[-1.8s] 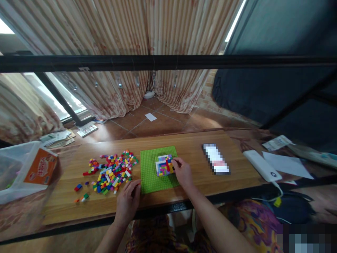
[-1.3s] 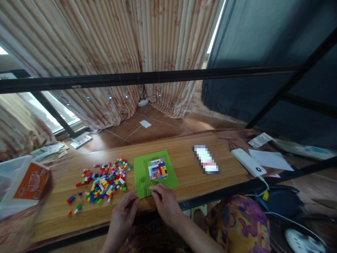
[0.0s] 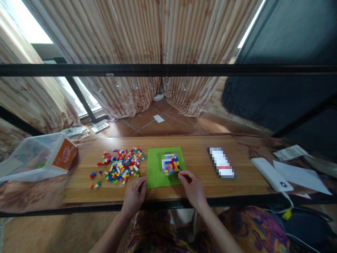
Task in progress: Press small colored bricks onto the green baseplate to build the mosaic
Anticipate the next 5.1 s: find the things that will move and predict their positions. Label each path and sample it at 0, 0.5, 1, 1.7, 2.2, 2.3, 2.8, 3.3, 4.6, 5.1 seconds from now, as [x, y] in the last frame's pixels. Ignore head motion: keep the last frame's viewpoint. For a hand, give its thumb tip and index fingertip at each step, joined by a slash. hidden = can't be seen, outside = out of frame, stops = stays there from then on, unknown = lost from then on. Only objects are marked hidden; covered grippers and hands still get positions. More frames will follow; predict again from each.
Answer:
small red brick: [179, 173] [175, 164] [176, 165] [175, 165] [175, 164] [175, 164] [174, 163] [176, 162] hidden hidden
left hand: [146, 183]/[149, 181] [146, 183]/[150, 181] [146, 183]/[150, 181] [146, 183]/[150, 181] [146, 183]/[149, 182] [146, 183]/[149, 182] [146, 184]/[150, 181] [146, 184]/[150, 182] [126, 191]/[128, 186] [127, 186]/[129, 187]
right hand: [180, 175]/[178, 175] [176, 165]/[175, 165] [176, 166]/[176, 167] [177, 167]/[174, 166] [176, 167]/[174, 165] [176, 167]/[174, 165] [176, 165]/[175, 165] [176, 163]/[177, 162] [181, 165]/[182, 164] [177, 176]/[177, 174]

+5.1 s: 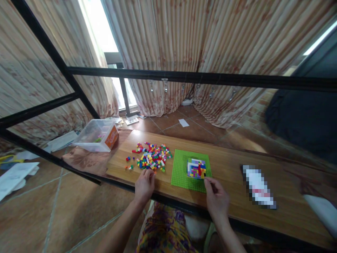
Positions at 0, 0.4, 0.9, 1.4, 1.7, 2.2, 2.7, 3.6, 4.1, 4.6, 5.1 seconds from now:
small white brick: hidden hidden [186, 203] [165, 175] [165, 171] [165, 172] [165, 171] [165, 172] [165, 172] [165, 171] [181, 187]
left hand: [155, 174]/[155, 177] [180, 201]/[180, 206] [187, 206]/[185, 212] [167, 177]/[166, 179] [165, 173]/[164, 174] [165, 173]/[165, 174] [165, 173]/[165, 174] [165, 173]/[165, 174] [165, 173]/[164, 174] [165, 173]/[165, 173] [182, 187]/[180, 188]
right hand: [205, 181]/[203, 179] [179, 198]/[178, 199] [188, 203]/[185, 208] [212, 182]/[209, 181] [207, 172]/[205, 170] [203, 170]/[202, 171] [208, 171]/[207, 170] [206, 169]/[205, 166] [207, 169]/[204, 166] [203, 167]/[202, 166] [197, 188]/[193, 184]

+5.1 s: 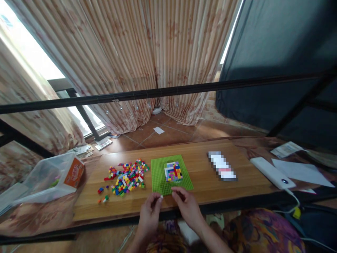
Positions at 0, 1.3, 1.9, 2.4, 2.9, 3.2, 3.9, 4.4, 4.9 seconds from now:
small white brick: [162, 197] [182, 170] [180, 169] [180, 171] hidden hidden hidden hidden hidden
left hand: [161, 197]/[161, 198] [161, 189]/[162, 187] [161, 189]/[164, 187] [161, 190]/[163, 188] [139, 191]/[143, 186] [143, 187]/[144, 182] [147, 184]/[150, 185] [159, 189]/[160, 186] [167, 193]/[167, 192]
right hand: [175, 191]/[172, 188] [182, 170]/[181, 172] [179, 169]/[180, 169] [179, 170]/[181, 171] [186, 176]/[187, 176] [188, 181]/[189, 180] [182, 186]/[182, 186] [164, 196]/[161, 191] [170, 193]/[167, 193]

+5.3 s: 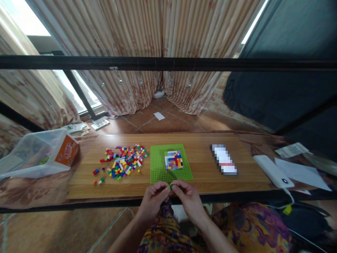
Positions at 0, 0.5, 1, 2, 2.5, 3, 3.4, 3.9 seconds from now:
small green brick: [171, 187] [181, 164] [179, 162] [181, 163] hidden hidden hidden hidden
small lime brick: hidden hidden hidden hidden hidden hidden [163, 180] [172, 183]
left hand: [172, 188]/[171, 191] [147, 175]/[147, 176] [146, 172]/[146, 174] [145, 173]/[146, 174] [145, 173]/[146, 174] [146, 174]/[147, 175] [164, 180]/[164, 182] [171, 181]/[173, 187]
right hand: [172, 186]/[170, 188] [182, 165]/[180, 165] [181, 164]/[178, 164] [182, 161]/[183, 161] [179, 161]/[183, 156] unknown

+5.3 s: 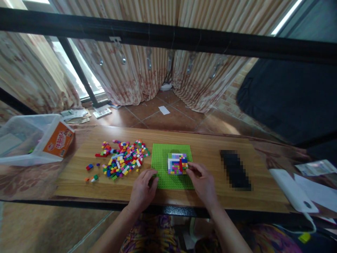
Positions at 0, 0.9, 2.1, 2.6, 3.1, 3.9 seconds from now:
long red brick: hidden hidden hidden hidden [98, 167] [179, 212]
left hand: [157, 178]/[158, 174] [156, 178]/[158, 175] [119, 161]/[104, 157] [99, 164]/[98, 154] [96, 171]/[99, 170] [176, 211]/[179, 216]

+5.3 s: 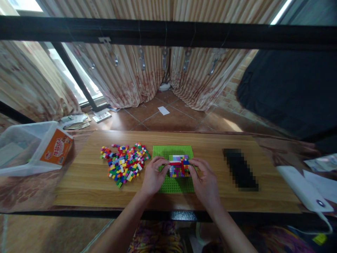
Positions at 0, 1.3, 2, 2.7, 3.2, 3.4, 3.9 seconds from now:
left hand: [170, 165]/[172, 166] [170, 162]/[170, 164] [166, 170]/[166, 167] [167, 183]/[169, 164] [161, 189]/[162, 169] [130, 179]/[129, 164] [104, 161]/[103, 152]
right hand: [192, 166]/[188, 163] [180, 161]/[186, 154] [210, 174]/[210, 168] [209, 180]/[205, 173] [207, 183]/[206, 175] stops

